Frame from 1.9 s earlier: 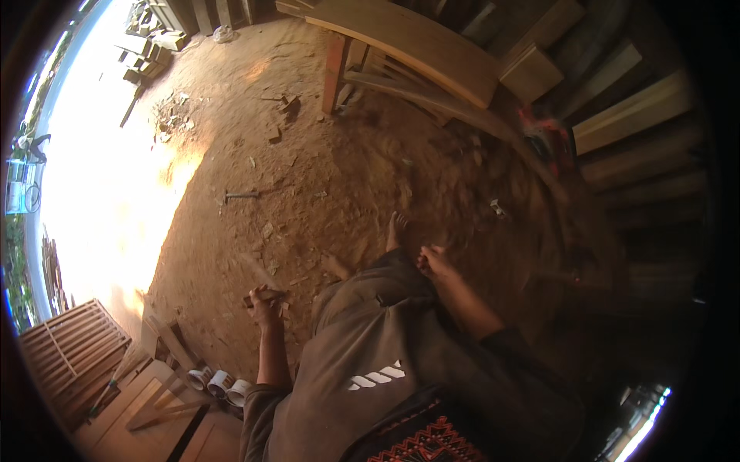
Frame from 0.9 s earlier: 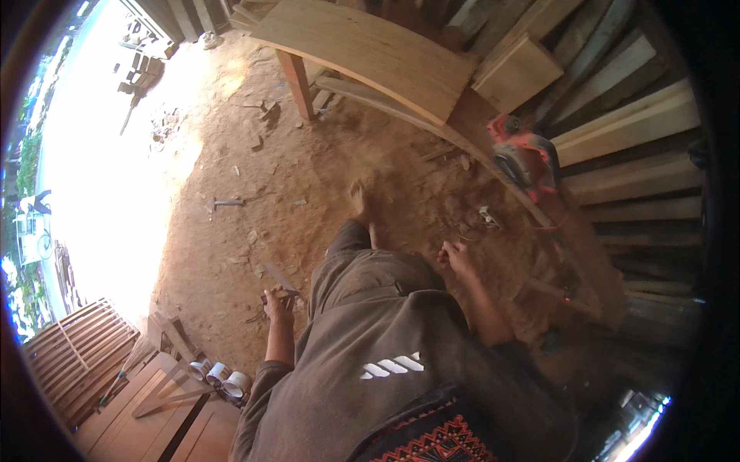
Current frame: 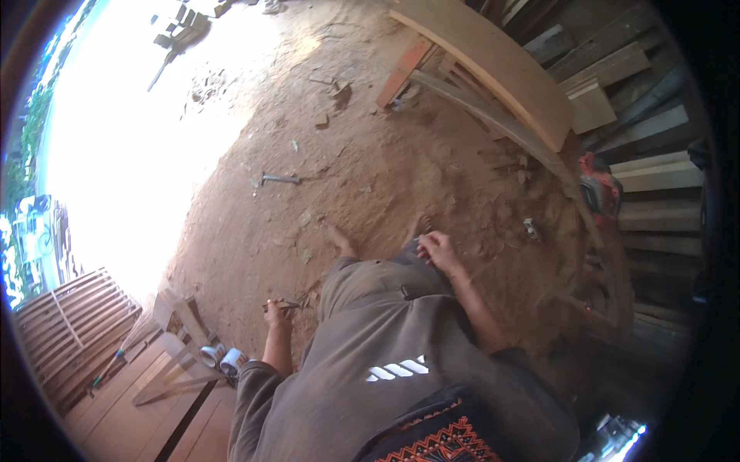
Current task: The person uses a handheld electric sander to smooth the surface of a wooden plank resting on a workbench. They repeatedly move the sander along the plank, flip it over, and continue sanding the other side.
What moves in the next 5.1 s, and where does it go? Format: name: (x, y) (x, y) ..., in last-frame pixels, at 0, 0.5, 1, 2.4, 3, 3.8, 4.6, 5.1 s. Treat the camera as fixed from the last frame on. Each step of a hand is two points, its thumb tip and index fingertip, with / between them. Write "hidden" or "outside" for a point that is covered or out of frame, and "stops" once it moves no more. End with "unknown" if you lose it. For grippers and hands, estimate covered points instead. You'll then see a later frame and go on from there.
metal try square: (289, 304) (299, 257) (321, 232) (273, 158) (279, 147) (377, 146) (408, 138) (359, 140)
wide wooden plank: (497, 67) (497, 67) (497, 67) (497, 67) (497, 67) (497, 67) (497, 67) (481, 70)
left hand: (268, 296)/(276, 296) (285, 258)/(289, 258) (312, 229)/(315, 231) (261, 160)/(267, 168) (268, 145)/(271, 153) (367, 137)/(360, 140) (398, 129)/(395, 135) (349, 148)/(347, 153)
right hand: (421, 236)/(421, 244) (516, 219)/(513, 227) (470, 255)/(465, 260) (499, 82)/(503, 93) (486, 123)/(482, 125) (453, 280)/(446, 281) (492, 247)/(485, 252) (542, 144)/(546, 150)

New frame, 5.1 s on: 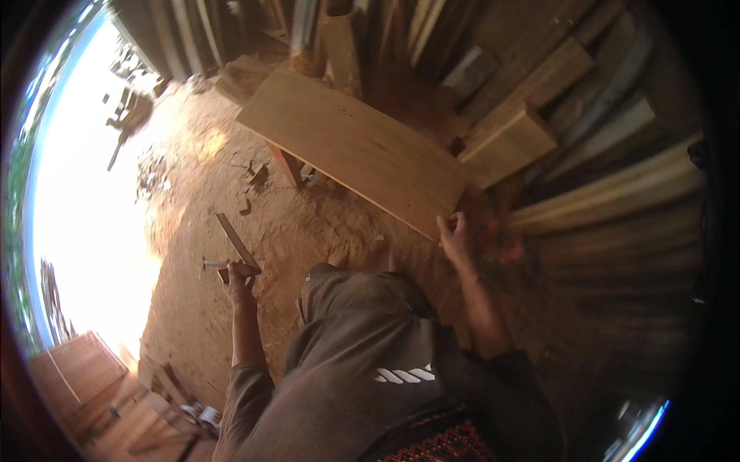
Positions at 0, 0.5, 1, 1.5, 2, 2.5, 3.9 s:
red electric hand planer: (506, 252) (506, 252) (496, 255) (478, 234) (370, 156) (440, 187) (479, 194)
metal try square: (242, 249) (412, 198) (409, 200) (401, 201) (326, 225) (348, 194) (341, 194)
left hand: (229, 262)/(236, 261) (385, 219)/(388, 215) (388, 222)/(388, 219) (386, 226)/(386, 222) (326, 212)/(321, 214) (356, 184)/(328, 182) (350, 183)/(325, 177)
right hand: (437, 219)/(448, 221) (456, 230)/(457, 224) (515, 262)/(513, 261) (499, 244)/(499, 256) (368, 141)/(372, 148) (458, 182)/(465, 203) (499, 188)/(506, 212)

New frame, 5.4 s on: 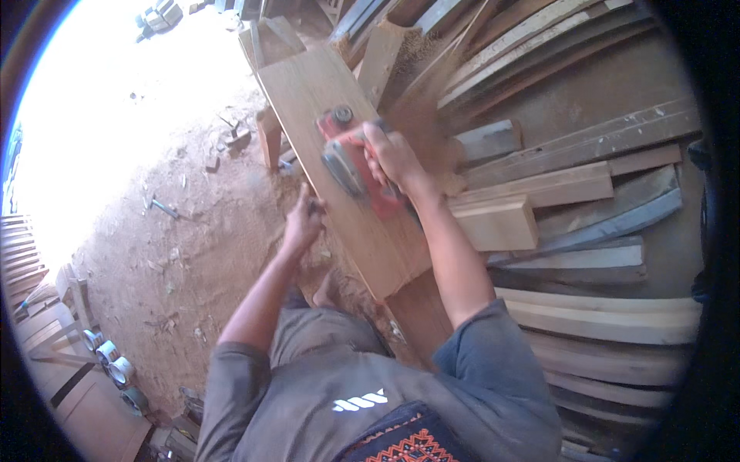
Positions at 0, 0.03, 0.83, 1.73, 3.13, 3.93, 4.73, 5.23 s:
red electric hand planer: (357, 159) (363, 177) (367, 174) (335, 102) (319, 90) (450, 284) (321, 57) (383, 167)
metal try square: (316, 208) (309, 209) (289, 176) (309, 192) (316, 192) (288, 179) (309, 201) (308, 183)
left hand: (321, 204)/(303, 184) (314, 208)/(296, 187) (299, 173)/(284, 163) (322, 190)/(299, 167) (322, 191)/(306, 165) (302, 174)/(291, 157) (314, 195)/(298, 171) (314, 179)/(299, 157)
right hand: (369, 123)/(369, 156) (378, 148)/(378, 179) (382, 142)/(382, 177) (350, 78)/(356, 107) (328, 59)/(336, 86) (472, 287)/(462, 307) (330, 35)/(324, 57) (406, 155)/(398, 185)

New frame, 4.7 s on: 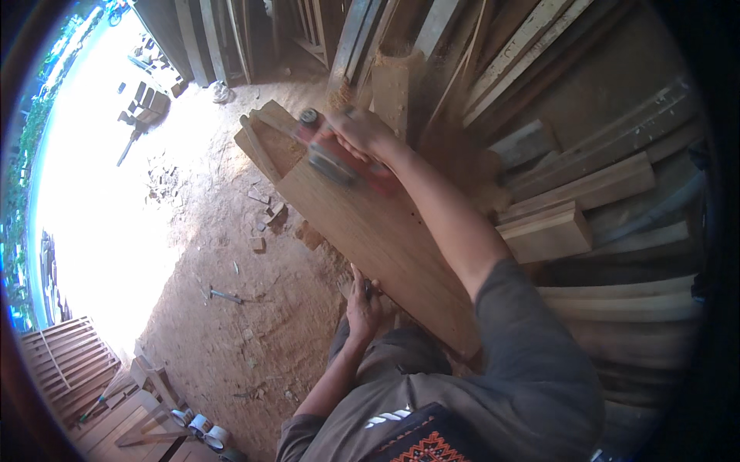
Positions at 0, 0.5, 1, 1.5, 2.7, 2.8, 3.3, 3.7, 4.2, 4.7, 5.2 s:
red electric hand planer: (335, 150) (439, 262) (522, 367) (514, 368) (517, 355) (515, 354) (511, 363) (514, 366) (510, 363) (485, 355) (407, 298)
metal try square: (372, 291) (365, 272) (353, 217) (412, 225) (370, 283) (371, 279) (312, 336) (455, 338) (448, 329) (406, 340) (355, 340)
wide wooden plank: (387, 245) (387, 245) (387, 245) (387, 245) (398, 249) (400, 250) (399, 261) stops
left hand: (376, 284)/(353, 264) (371, 268)/(348, 249) (407, 254)/(401, 237) (464, 271)/(465, 248) (386, 276)/(372, 278) (384, 271)/(368, 273) (287, 347)/(261, 331) (424, 365)/(423, 344) (417, 358)/(422, 345) (379, 381)/(379, 369) (359, 335)/(355, 331)
right hand: (335, 121)/(338, 146) (460, 246)/(457, 272) (536, 370)/(524, 379) (517, 362)/(505, 372) (530, 361)/(519, 371) (531, 360)/(520, 370) (525, 369)/(514, 374) (526, 375)/(518, 369) (523, 370)/(512, 372) (502, 361)/(496, 368) (414, 278)/(410, 288)

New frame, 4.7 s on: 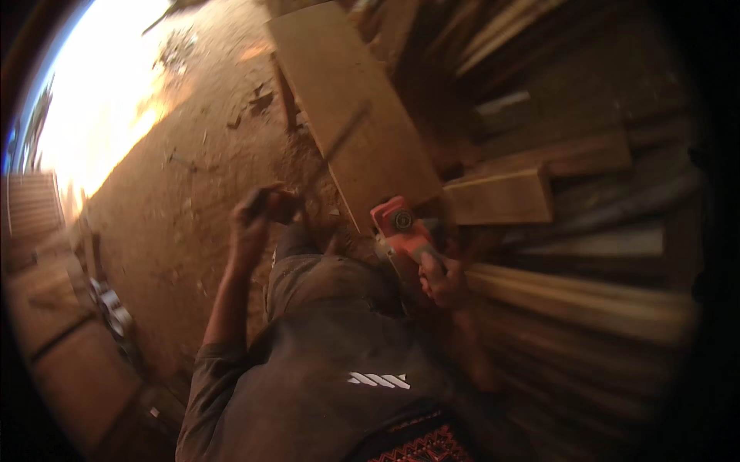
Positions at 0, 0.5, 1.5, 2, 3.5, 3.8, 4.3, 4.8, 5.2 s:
red electric hand planer: (408, 240) (340, 110) (395, 164) (377, 106) (386, 213) (397, 229) (302, 25) (385, 129) (429, 195)
metal try square: (324, 164) (276, 178) (317, 153) (314, 160) (280, 190) (272, 173) (322, 136) (304, 141) (293, 160)
left hand: (277, 200)/(284, 190) (282, 171)/(280, 170) (327, 149)/(312, 133) (325, 154)/(310, 137) (278, 178)/(267, 169) (278, 168)/(272, 161) (339, 148)/(330, 146) (318, 136)/(317, 141) (311, 124)/(303, 123)
right hand: (426, 254)/(417, 269) (353, 82)/(346, 107) (414, 158)/(413, 181) (391, 81)/(386, 111) (408, 219)/(411, 245) (421, 240)/(418, 264) outside/(313, 18) (403, 123)/(405, 154) (452, 202)/(445, 230)

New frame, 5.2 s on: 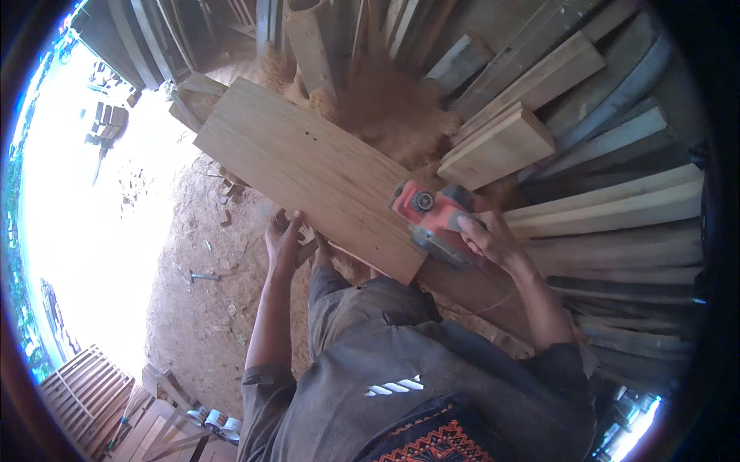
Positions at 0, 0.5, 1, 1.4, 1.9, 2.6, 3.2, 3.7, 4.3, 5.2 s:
red electric hand planer: (439, 222) (276, 123) (272, 146) (445, 265) (330, 192) (264, 157) (469, 275) (464, 269) (466, 267) (362, 216)
metal try square: (303, 248) (280, 215) (276, 200) (286, 223) (282, 207) (266, 260) (264, 241) (386, 217) (390, 221) (317, 230)
left hand: (297, 210)/(289, 208) (288, 205)/(262, 192) (286, 196)/(262, 184) (274, 189)/(255, 175) (292, 205)/(275, 190) (249, 250)/(246, 245) (238, 296)/(231, 272) (361, 250)/(360, 239) (366, 258)/(367, 249) (321, 228)/(304, 223)
right hand: (463, 219)/(469, 242) (274, 102)/(293, 127) (269, 126)/(277, 144) (469, 271)/(471, 284) (347, 178)/(369, 204) (264, 134)/(289, 156) (488, 275)/(479, 289) (476, 279)/(470, 272) (480, 281)/(476, 281) (363, 191)/(381, 206)

